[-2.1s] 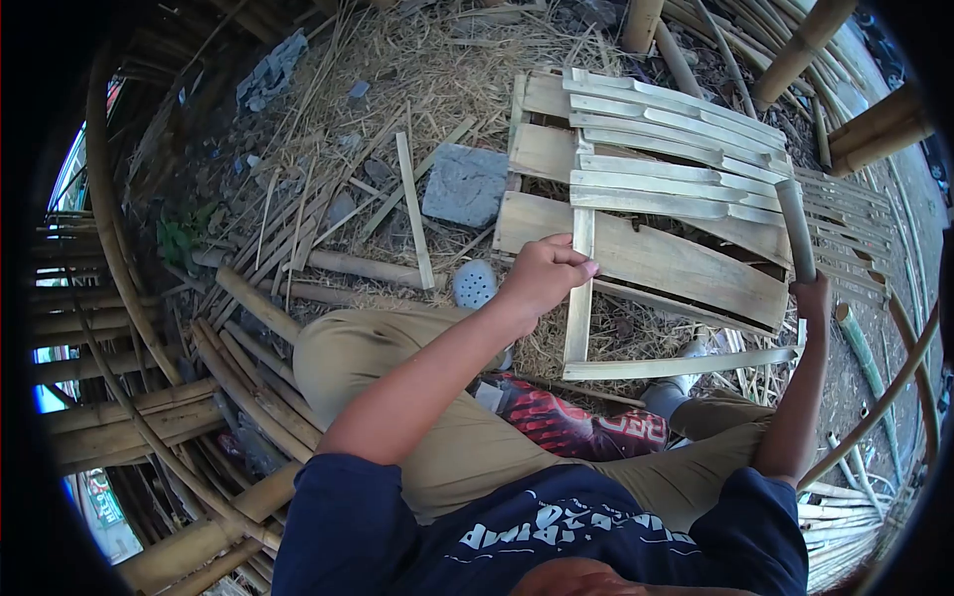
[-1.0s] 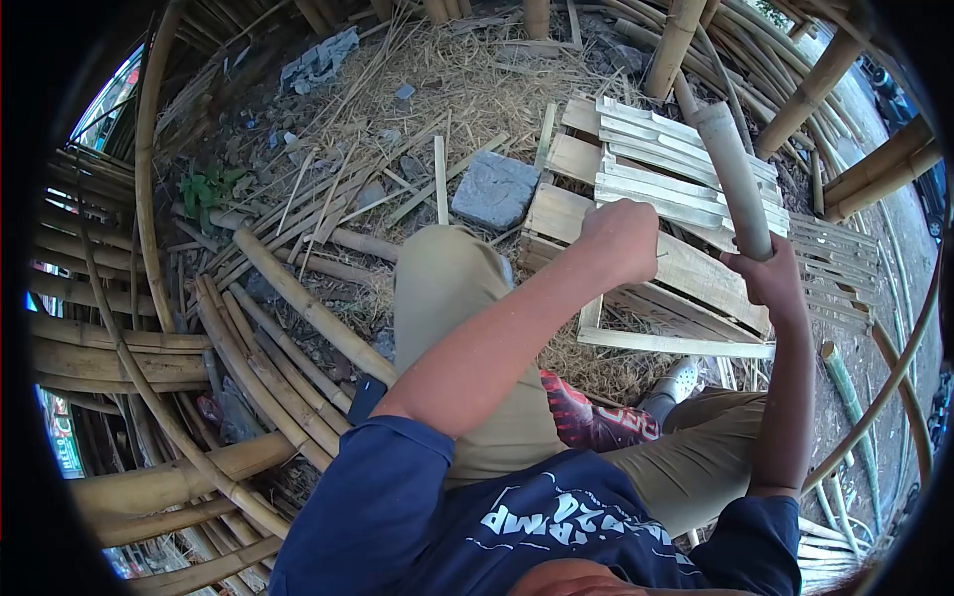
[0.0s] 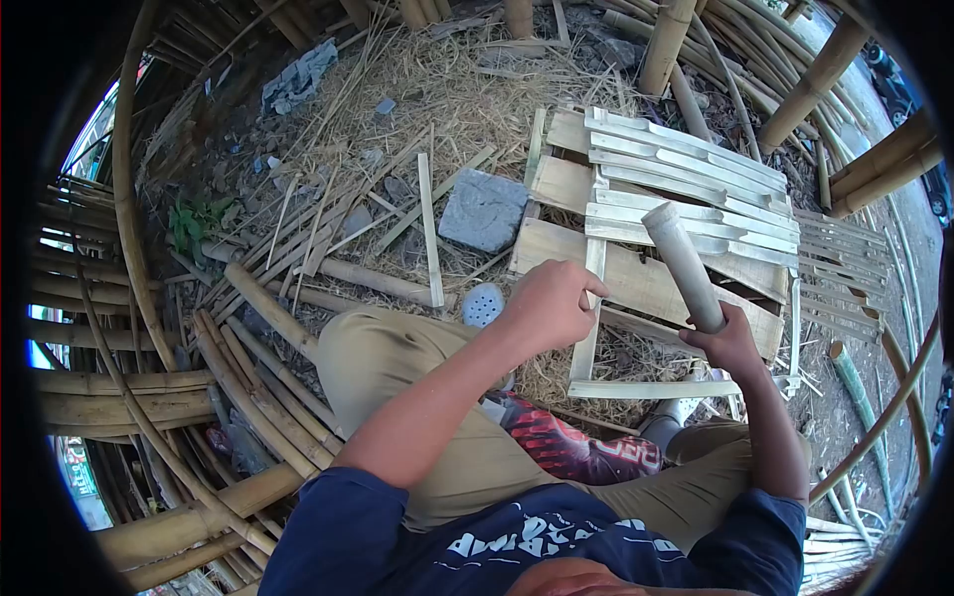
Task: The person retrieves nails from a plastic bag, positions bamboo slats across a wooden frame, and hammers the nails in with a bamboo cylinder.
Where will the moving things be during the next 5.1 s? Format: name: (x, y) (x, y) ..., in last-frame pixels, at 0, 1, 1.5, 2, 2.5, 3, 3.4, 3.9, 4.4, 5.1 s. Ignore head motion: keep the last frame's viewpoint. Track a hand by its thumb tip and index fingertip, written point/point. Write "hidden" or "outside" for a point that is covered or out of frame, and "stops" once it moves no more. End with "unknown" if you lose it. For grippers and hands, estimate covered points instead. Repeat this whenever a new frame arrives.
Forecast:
bamboo cylinder mallet: (684, 270) (658, 279) (673, 273) (729, 260) (750, 259) (709, 250) (659, 272) (646, 268) (650, 252) (647, 252)
small metal nail: hidden hidden hidden (557, 206) (586, 217) (590, 224) hidden hidden hidden hidden
left hand: (583, 314)/(598, 294) (561, 327)/(565, 320) (594, 290)/(594, 279) (588, 215)/(581, 202) (604, 220)/(600, 211) (600, 230)/(603, 217) (602, 237)/(602, 226) stops
right hand: (682, 335)/(697, 324) (654, 344)/(670, 333) (671, 337)/(684, 325) (700, 308)/(708, 308) (718, 299)/(721, 301) (695, 316)/(705, 307) (675, 333)/(689, 316) (668, 322)/(682, 305) (670, 311)/(684, 293) (667, 310)/(681, 292)

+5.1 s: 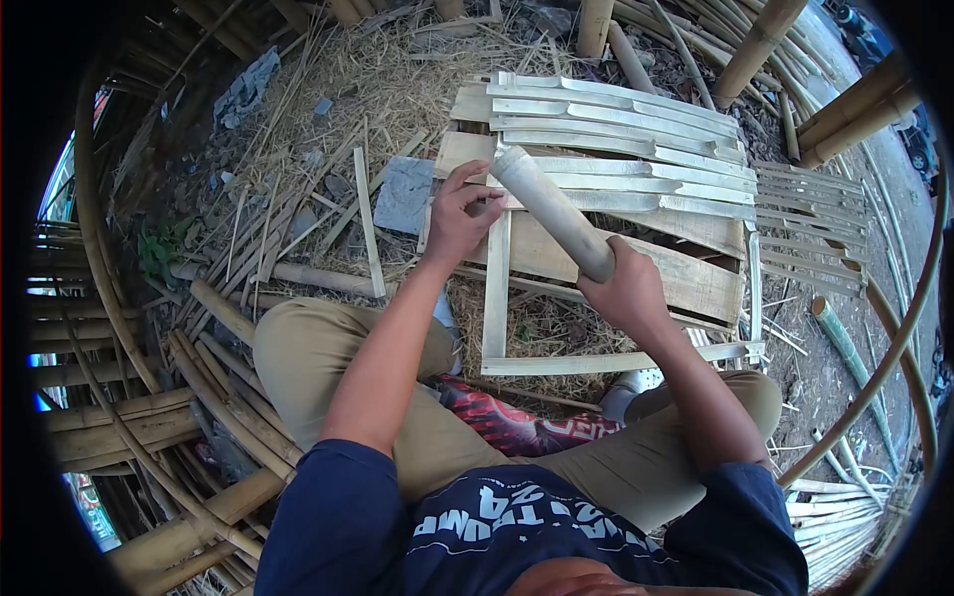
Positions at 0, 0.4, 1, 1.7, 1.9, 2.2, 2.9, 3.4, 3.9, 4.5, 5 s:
bamboo cylinder mallet: (555, 215) (553, 222) (564, 201) (559, 217) (553, 226) (564, 200) (553, 216) (552, 232) (554, 234) (559, 221) (552, 213)
left hand: (503, 204)/(499, 194) (502, 205)/(497, 193) (502, 204)/(496, 194) (486, 208)/(482, 241) (494, 213)/(490, 257) (494, 218)/(486, 246) (491, 220)/(488, 244) stops
right hand: (584, 277)/(603, 254) (590, 280)/(609, 262) (580, 271)/(603, 251) (586, 283)/(605, 266) (585, 286)/(606, 268) (582, 270)/(605, 250) (578, 277)/(602, 259) (580, 292)/(605, 272) (584, 292)/(607, 273) (589, 280)/(610, 257) (581, 271)/(603, 244)

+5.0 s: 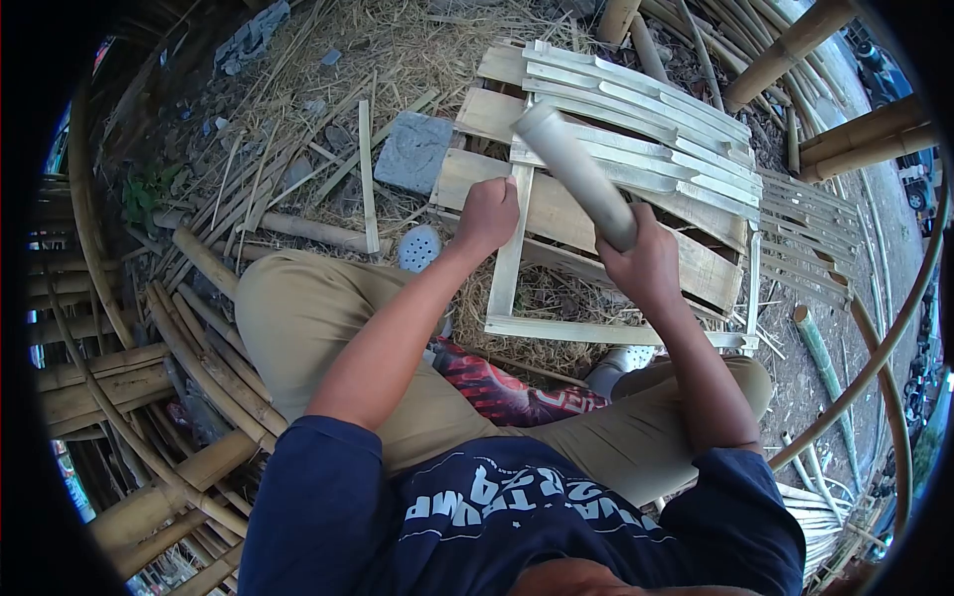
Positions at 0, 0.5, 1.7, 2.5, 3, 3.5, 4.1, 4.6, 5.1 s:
bamboo cylinder mallet: (578, 177) (590, 178) (605, 180) (600, 183) (584, 183) (576, 183) (578, 175) (575, 174) (582, 163)
left hand: (516, 176)/(508, 199) (515, 178)/(509, 201) (534, 152)/(524, 149) (531, 148)/(521, 145) (527, 172)/(507, 152) (514, 184)/(501, 187) (515, 156)/(516, 175) (512, 183)/(513, 165) (509, 185)/(518, 168)
right hand: (600, 238)/(624, 215) (610, 238)/(630, 217) (625, 243)/(646, 225) (622, 246)/(641, 229) (611, 244)/(628, 230) (604, 243)/(622, 226) (604, 236)/(623, 219) (601, 235)/(621, 217) (607, 229)/(627, 208)

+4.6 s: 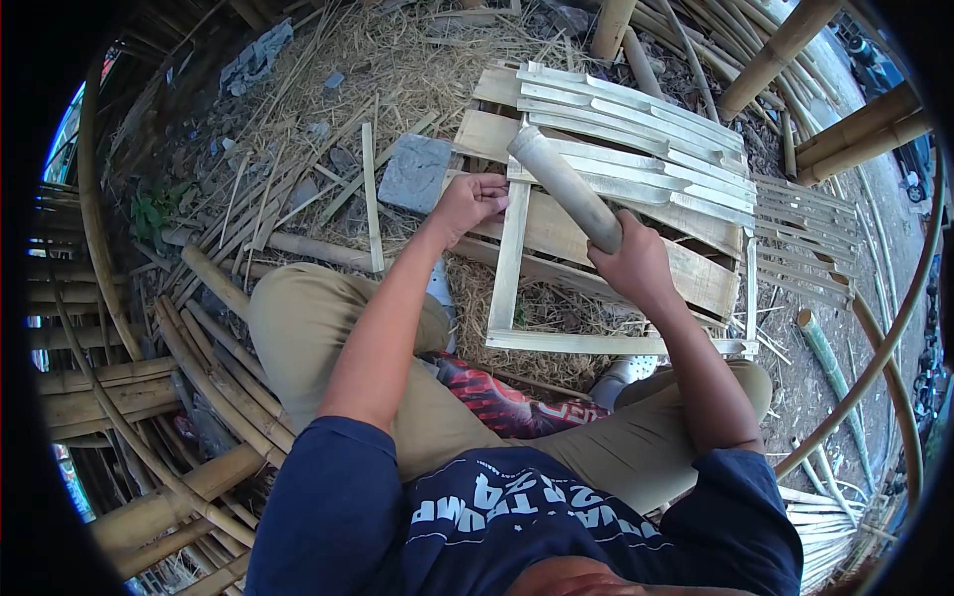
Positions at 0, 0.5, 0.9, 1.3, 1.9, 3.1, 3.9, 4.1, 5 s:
bamboo cylinder mallet: (568, 189) (573, 178) (564, 193) (573, 191) (571, 193) (564, 205) (579, 199) (595, 191) (587, 198)
left hand: (508, 201)/(510, 183) (505, 202)/(514, 186) (514, 211)/(515, 190) (514, 210)/(517, 188) (514, 201)/(513, 182) (513, 205)/(509, 182) (514, 197)/(513, 184) (532, 181)/(510, 163) (531, 172)/(522, 162)
right hand: (595, 247)/(613, 229) (599, 241)/(618, 220) (597, 247)/(616, 226) (600, 252)/(620, 231) (600, 252)/(619, 232) (598, 258)/(616, 234) (601, 255)/(623, 237) (611, 252)/(633, 233) (613, 260)/(627, 247)

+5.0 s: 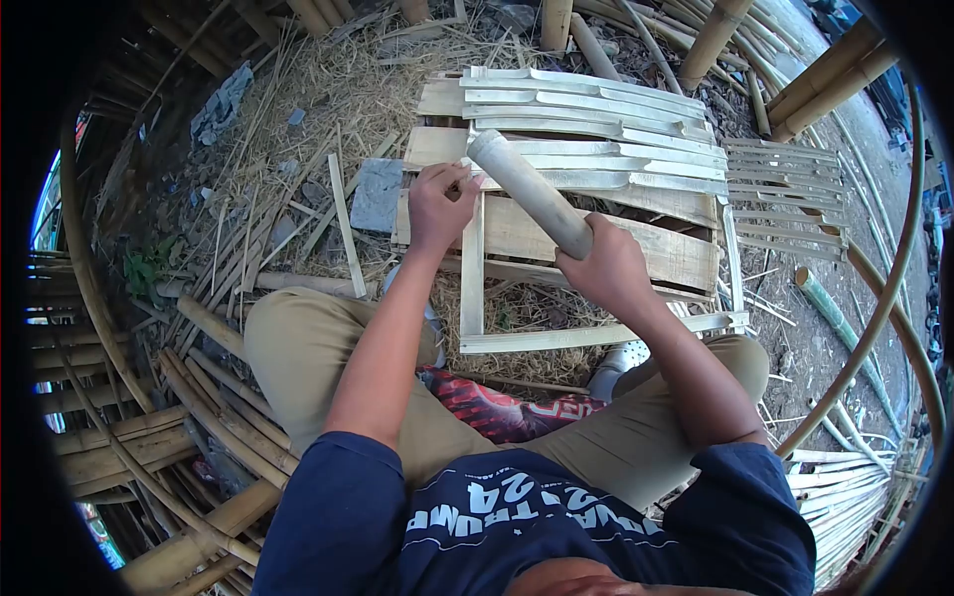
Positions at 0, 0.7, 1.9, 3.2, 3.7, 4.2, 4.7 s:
bamboo cylinder mallet: (532, 194) (530, 193) (516, 186) (516, 197) stops
left hand: (476, 178)/(467, 170) (483, 240)/(449, 209) (456, 220)/(460, 192) (460, 192)/(459, 172) (459, 189)/(458, 167) (460, 194)/(453, 173) (459, 190)/(456, 166)
right hand: (567, 252)/(583, 236) (565, 249)/(583, 233) (554, 239)/(571, 216) (548, 246)/(568, 228) (552, 250)/(572, 231) (549, 252)/(570, 230) (556, 256)/(572, 233)

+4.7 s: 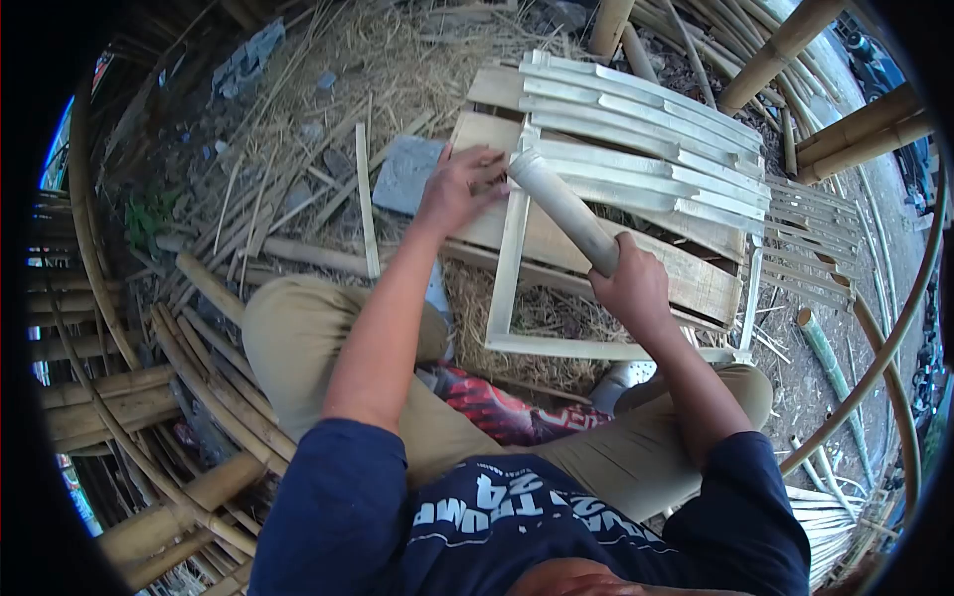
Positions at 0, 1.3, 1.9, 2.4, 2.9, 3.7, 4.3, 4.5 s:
bamboo cylinder mallet: (566, 213) (780, 291) (798, 212) (753, 154) (722, 125) (603, 126) (562, 179) (582, 147)
slatted bamboo frame: (638, 201) (656, 216) (646, 177) (599, 146) (582, 150) (595, 150) (598, 144) (590, 140)
left hand: (509, 187)/(508, 161) (519, 170)/(511, 192) (481, 158)/(482, 181) (452, 163)/(462, 185) (451, 175)/(459, 195) (513, 183)/(505, 145) (503, 197)/(494, 185) (504, 193)/(493, 184)
right hand: (599, 272)/(618, 251) (763, 298)/(752, 306) (775, 232)/(773, 236) (732, 181)/(737, 187) (714, 166)/(730, 168) (635, 197)/(648, 171) (596, 232)/(610, 210) (584, 212)/(604, 202)

